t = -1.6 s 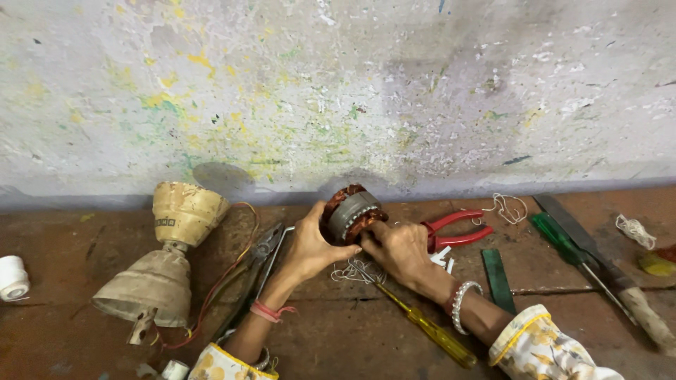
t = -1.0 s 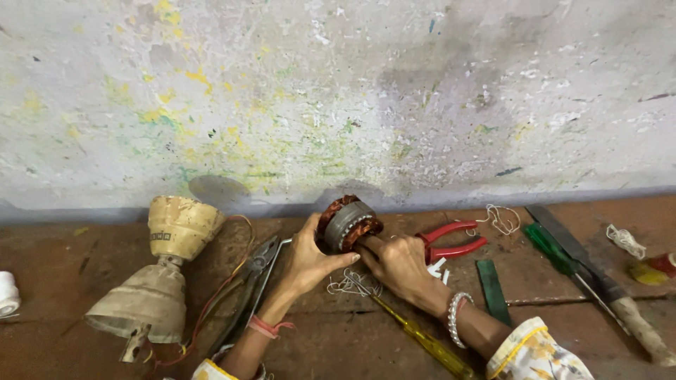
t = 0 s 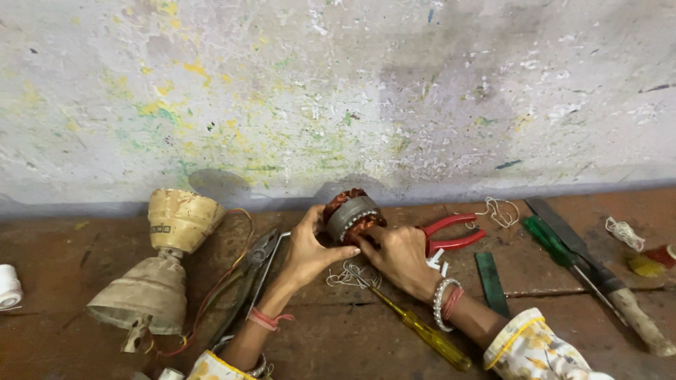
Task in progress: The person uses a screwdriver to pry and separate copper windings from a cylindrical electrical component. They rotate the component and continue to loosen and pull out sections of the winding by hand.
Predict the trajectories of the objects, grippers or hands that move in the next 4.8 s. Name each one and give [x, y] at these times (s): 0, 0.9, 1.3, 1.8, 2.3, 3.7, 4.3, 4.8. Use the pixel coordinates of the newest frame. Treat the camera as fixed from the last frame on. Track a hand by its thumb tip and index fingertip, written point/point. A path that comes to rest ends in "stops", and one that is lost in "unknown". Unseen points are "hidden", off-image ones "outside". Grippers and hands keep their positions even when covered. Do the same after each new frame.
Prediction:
copper-wound motor stator: [353, 217] [352, 214] [352, 219] [345, 237] [335, 235] [349, 222] [348, 219] [350, 225]
left hand: [356, 251]/[336, 211] [357, 240]/[336, 211] [340, 243]/[329, 200] [314, 226]/[310, 206] [299, 235]/[321, 221] [316, 234]/[327, 221] [312, 233]/[316, 216] [326, 231]/[334, 225]
right hand: [361, 242]/[365, 232] [368, 232]/[371, 227] [398, 212]/[397, 189] [366, 246]/[366, 210] [383, 256]/[367, 222] [374, 233]/[378, 223] [373, 235]/[376, 216] [375, 235]/[374, 217]

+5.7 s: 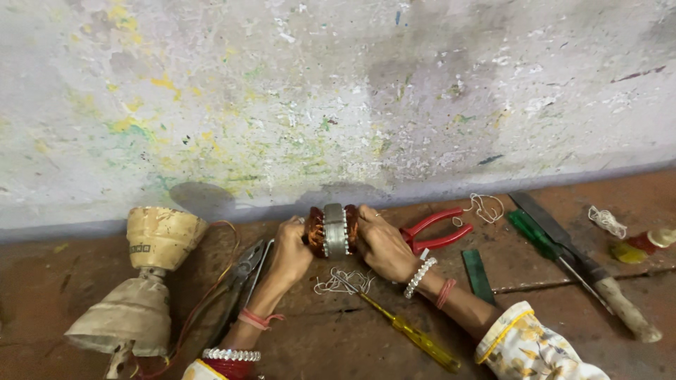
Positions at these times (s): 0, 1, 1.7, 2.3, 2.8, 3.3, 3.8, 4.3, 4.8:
left hand: [302, 246]/[326, 232] [317, 246]/[312, 228] [331, 237]/[332, 241] [320, 240]/[320, 246] [315, 234]/[319, 247] [328, 239]/[326, 245] [330, 239]/[329, 233] [328, 245]/[316, 221] [345, 244]/[319, 203]
right hand: [357, 239]/[357, 220] [357, 232]/[353, 227] [364, 241]/[353, 232] [366, 240]/[357, 225] [366, 246]/[350, 230] [368, 250]/[349, 221] [335, 251]/[353, 214] [370, 231]/[362, 199] [380, 229]/[367, 205]

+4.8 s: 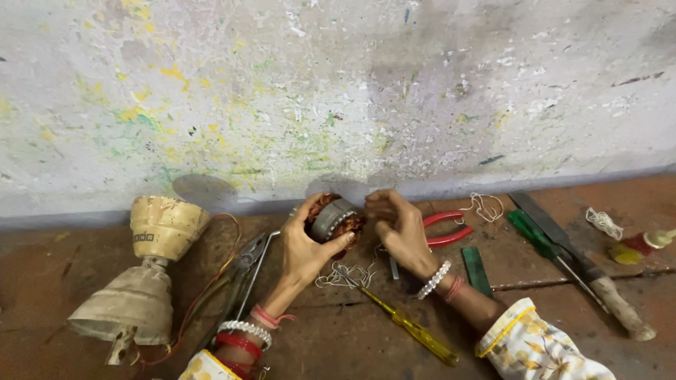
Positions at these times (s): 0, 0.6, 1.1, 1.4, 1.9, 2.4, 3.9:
copper-wound motor stator: [335, 222] [322, 224] stops
left hand: [349, 238]/[324, 197] [333, 225]/[306, 191] [332, 230]/[311, 196] [329, 228]/[312, 197] [339, 235]/[323, 203] stops
right hand: [384, 225]/[372, 200] [342, 250]/[348, 231] [349, 235]/[348, 233] [350, 239]/[348, 225] [347, 238]/[344, 233] [372, 234]/[360, 225] [346, 255]/[352, 241]

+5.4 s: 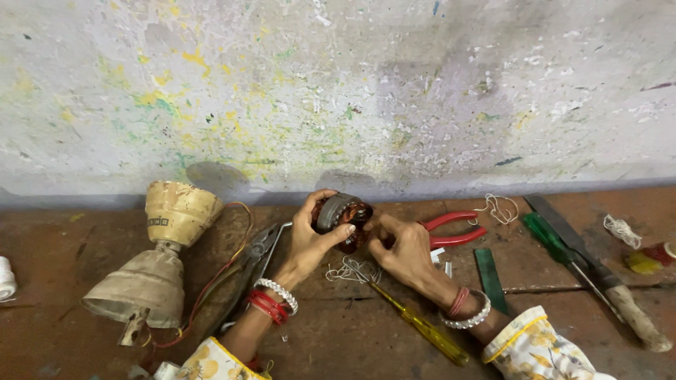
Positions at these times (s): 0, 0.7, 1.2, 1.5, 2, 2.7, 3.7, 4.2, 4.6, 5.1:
copper-wound motor stator: [341, 218] [338, 217] [344, 217] [343, 214] [347, 213] [360, 215] [343, 209] [351, 215] stops
left hand: [351, 231]/[336, 194] [349, 231]/[335, 194] [355, 231]/[341, 194] [350, 220]/[330, 190] [352, 230]/[317, 197] [354, 247]/[333, 187] [345, 235]/[327, 193] [349, 241]/[337, 204] [350, 242]/[335, 210] [353, 243]/[340, 211]
right hand: [377, 240]/[371, 225] [363, 237]/[361, 219] [366, 231]/[364, 232] [369, 234]/[367, 211] [350, 245]/[369, 193] [385, 232]/[377, 182] [358, 245]/[359, 230] [359, 246]/[362, 236] [365, 243]/[370, 240] [366, 241]/[380, 239]

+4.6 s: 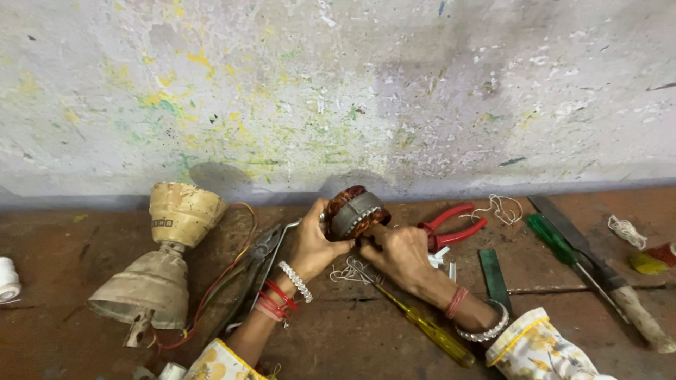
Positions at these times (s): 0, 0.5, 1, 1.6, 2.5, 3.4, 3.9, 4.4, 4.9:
right hand: [369, 244]/[374, 241] [371, 241]/[385, 240] [372, 244]/[387, 249] [369, 243]/[373, 230] [362, 242]/[394, 251] [370, 234]/[378, 236] [372, 239]/[370, 241] [366, 235]/[367, 230] [368, 235]/[367, 229]

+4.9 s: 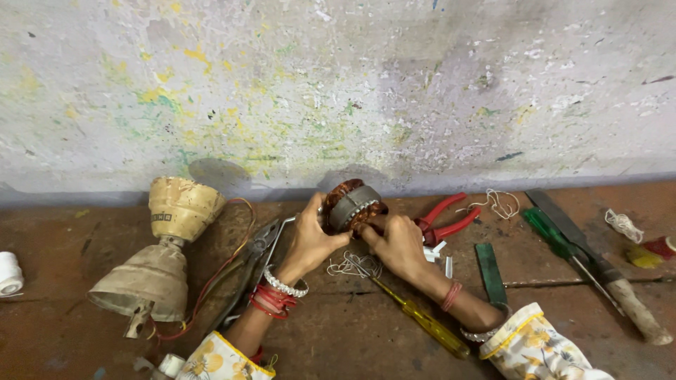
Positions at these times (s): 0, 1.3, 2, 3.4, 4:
right hand: [365, 228]/[364, 222] [363, 228]/[361, 219] [396, 220]/[383, 213] [369, 229]/[370, 209] [369, 217]/[365, 223]

